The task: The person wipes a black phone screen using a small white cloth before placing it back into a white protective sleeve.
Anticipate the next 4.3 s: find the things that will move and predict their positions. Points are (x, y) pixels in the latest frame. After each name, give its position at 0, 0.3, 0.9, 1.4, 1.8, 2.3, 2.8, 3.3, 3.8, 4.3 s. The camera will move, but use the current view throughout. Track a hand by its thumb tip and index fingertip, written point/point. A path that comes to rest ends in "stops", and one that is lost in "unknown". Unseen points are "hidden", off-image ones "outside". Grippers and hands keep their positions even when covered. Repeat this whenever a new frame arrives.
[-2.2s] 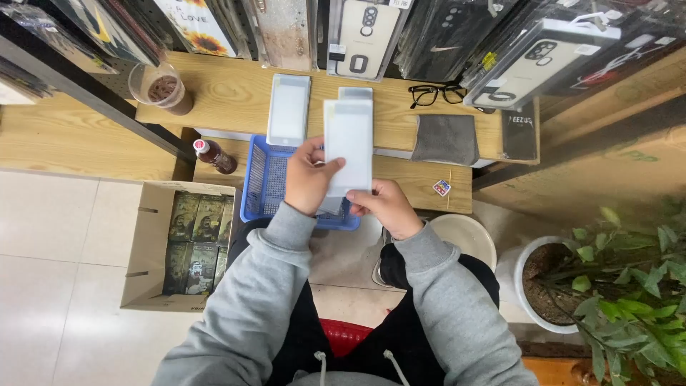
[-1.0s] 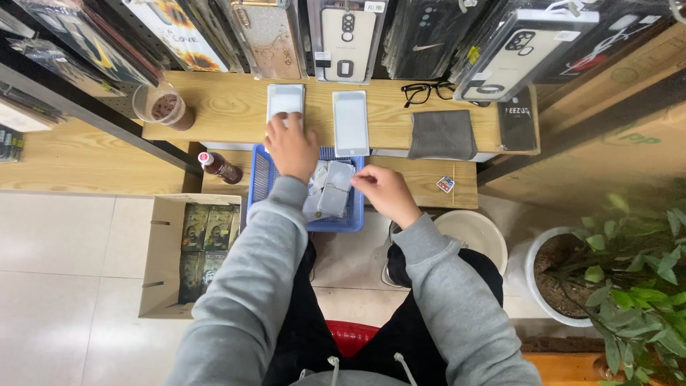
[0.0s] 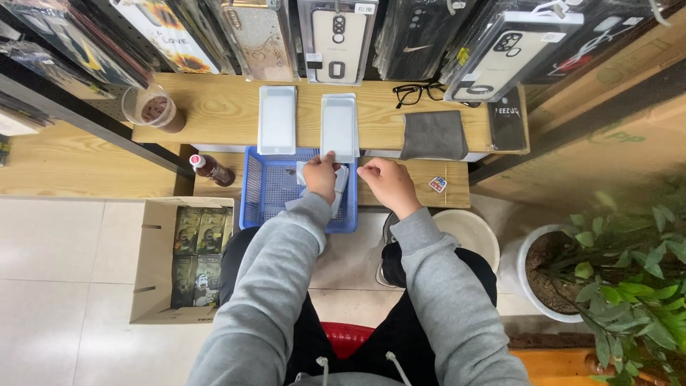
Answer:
white protective sleeve: (339, 128) (337, 130) (356, 138) (300, 176) (309, 177) (301, 168) (354, 218) (364, 236) (352, 225) (325, 203)
black-framed glass screen protector: hidden hidden hidden hidden (345, 183) (332, 166) (378, 216) (441, 170) (380, 207) (360, 214)
left hand: (333, 154)/(331, 158) (328, 155)/(326, 158) (345, 172)/(341, 172) (303, 150)/(365, 154) (311, 153)/(370, 168) (307, 145)/(359, 161) (362, 189)/(394, 208) (373, 197)/(418, 242) (359, 183)/(411, 208) (338, 175)/(381, 189)
right hand: (358, 171)/(363, 172) (360, 170)/(364, 170) (352, 167)/(350, 183) (329, 225)/(330, 241) (333, 227)/(335, 232) (347, 213)/(342, 209) (427, 188)/(379, 151) (501, 146)/(461, 116) (432, 163)/(393, 145) (412, 161)/(387, 158)

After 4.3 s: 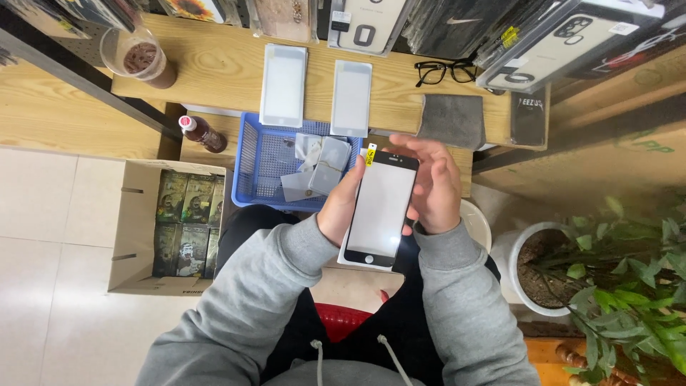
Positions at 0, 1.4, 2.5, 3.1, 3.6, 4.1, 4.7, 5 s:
white protective sleeve: (373, 212) (323, 161) (342, 178) (342, 186) (360, 200) (331, 163) (361, 198) (361, 196)
black-framed glass screen protector: (381, 209) (325, 157) (345, 177) (346, 183) (362, 201) (332, 163) (365, 198) (363, 198)
left hand: (360, 163)/(406, 183) (298, 116)/(350, 117) (329, 123)/(378, 145) (337, 133)/(373, 140) (365, 157)/(394, 169) (299, 114)/(356, 123) (358, 152)/(387, 164) (360, 153)/(391, 165)
right hand: (446, 155)/(414, 148) (324, 256)/(302, 218) (374, 223)/(368, 161) (359, 220)/(345, 173) (396, 194)/(393, 142) (319, 266)/(299, 222) (385, 198)/(378, 148) (390, 194)/(394, 137)

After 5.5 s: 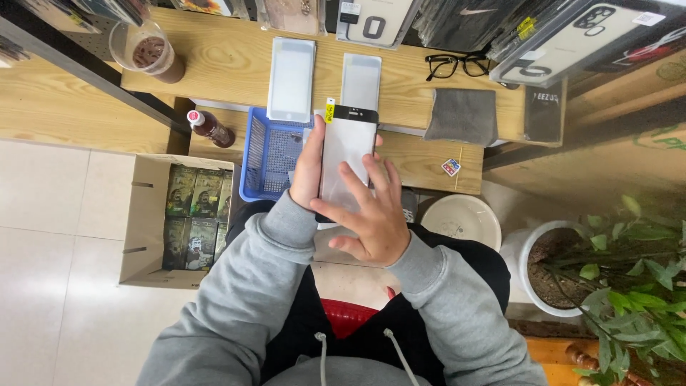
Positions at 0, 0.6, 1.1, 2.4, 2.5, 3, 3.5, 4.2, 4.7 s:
white protective sleeve: (346, 164) (368, 200) (370, 201) (337, 158) (337, 157) (299, 138) (315, 152) (319, 155) (325, 158)
black-framed glass screen protector: (347, 164) (372, 199) (374, 200) (340, 158) (340, 157) (300, 136) (319, 144) (312, 141) (325, 146)
left hand: (318, 118)/(372, 124) (372, 143)/(391, 163) (385, 158)/(405, 180) (305, 109)/(358, 110) (308, 117)/(363, 112) (249, 103)/(300, 82) (267, 110)/(291, 78) (254, 107)/(296, 84) (275, 108)/(306, 90)
right hand: (332, 248)/(311, 206) (383, 205)/(377, 154) (393, 194)/(399, 138) (377, 217)/(364, 154) (378, 216)/(365, 153) (378, 233)/(348, 179) (348, 248)/(332, 197) (366, 223)/(361, 167) (352, 250)/(337, 200)

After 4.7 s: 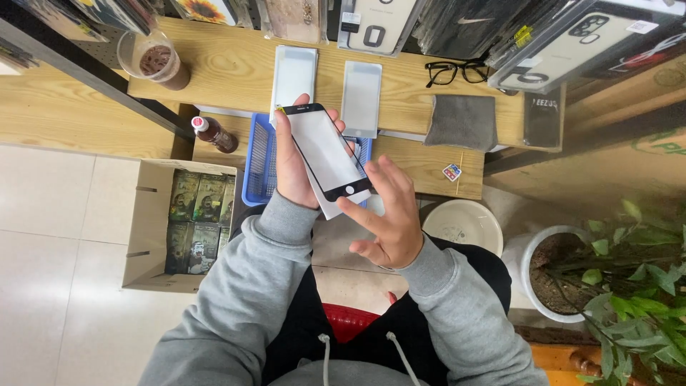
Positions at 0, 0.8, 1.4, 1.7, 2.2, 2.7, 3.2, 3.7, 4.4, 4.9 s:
white protective sleeve: (326, 163) (353, 188) (372, 171) (370, 172) (368, 171) (357, 154) (365, 157) stops
black-framed glass screen protector: (326, 151) (375, 207) (380, 201) (381, 193) (384, 184) (413, 191) (420, 192) (417, 190) stops
left hand: (278, 114)/(308, 96) (371, 161)/(383, 125) (399, 201)/(397, 135) (403, 201)/(396, 133) (403, 187)/(386, 125) (379, 164)/(374, 121) (384, 166)/(380, 130) (385, 163)/(380, 132) (383, 157)/(380, 132) (382, 155)/(382, 132)
right hand: (353, 253)/(338, 204) (386, 221)/(369, 175) (402, 208)/(391, 158) (411, 188)/(412, 140) (404, 165)/(401, 134) (460, 149)/(397, 138) (469, 167)/(416, 132) (463, 164)/(418, 148) (464, 157)/(396, 149) (458, 158)/(405, 142)

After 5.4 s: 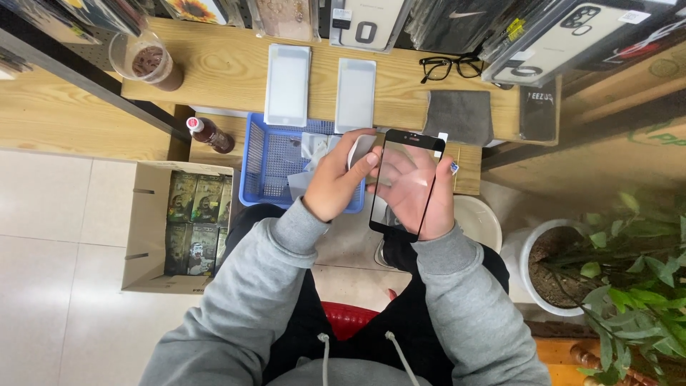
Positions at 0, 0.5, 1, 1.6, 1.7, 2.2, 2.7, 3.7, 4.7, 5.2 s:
white protective sleeve: (359, 151) (361, 152) (369, 201) (374, 216) (372, 219) (394, 238) (381, 226) (369, 198) (363, 177) (344, 171)
black-framed glass screen protector: (407, 186) (407, 186) (470, 160) (455, 166) (456, 166) (426, 173) (409, 181) hidden hidden hidden
left hand: (377, 152)/(377, 130) (376, 152)/(378, 130) (383, 177)/(376, 195) (400, 209)/(388, 213) (401, 211)/(390, 215) (412, 215)/(404, 222) (406, 196)/(400, 201) (386, 168)/(379, 167) (358, 141)/(358, 150) (305, 120)/(320, 136)
right hand: (453, 158)/(401, 141) (451, 164)/(401, 153) (523, 147)/(476, 111) (504, 147)/(466, 126) (508, 147)/(468, 126) (476, 146)/(436, 118) (466, 149)/(435, 123) (393, 169)/(395, 153) (381, 168)/(385, 151) (341, 213)/(342, 230)

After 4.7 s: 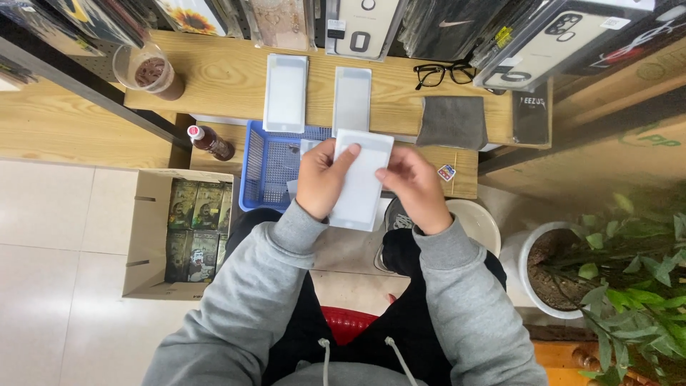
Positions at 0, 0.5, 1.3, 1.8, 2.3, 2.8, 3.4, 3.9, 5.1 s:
white protective sleeve: (359, 180) (340, 174) (368, 201) (367, 205) (335, 164) (345, 158) (388, 121) (402, 164) (283, 95)
left hand: (353, 145)/(354, 154) (301, 126)/(316, 141) (374, 156)/(367, 173) (395, 181)/(379, 168) (324, 127)/(324, 134) (332, 126)/(337, 125) (376, 172)/(374, 164) (376, 196)/(384, 188) (285, 128)/(263, 97)
right hand: (376, 171)/(380, 155) (338, 215)/(339, 232) (391, 168)/(385, 186) (396, 156)/(390, 155) (342, 204)/(345, 224) (348, 199)/(347, 216) (378, 162)/(372, 195) (430, 134)/(419, 142) (381, 157)/(379, 149)

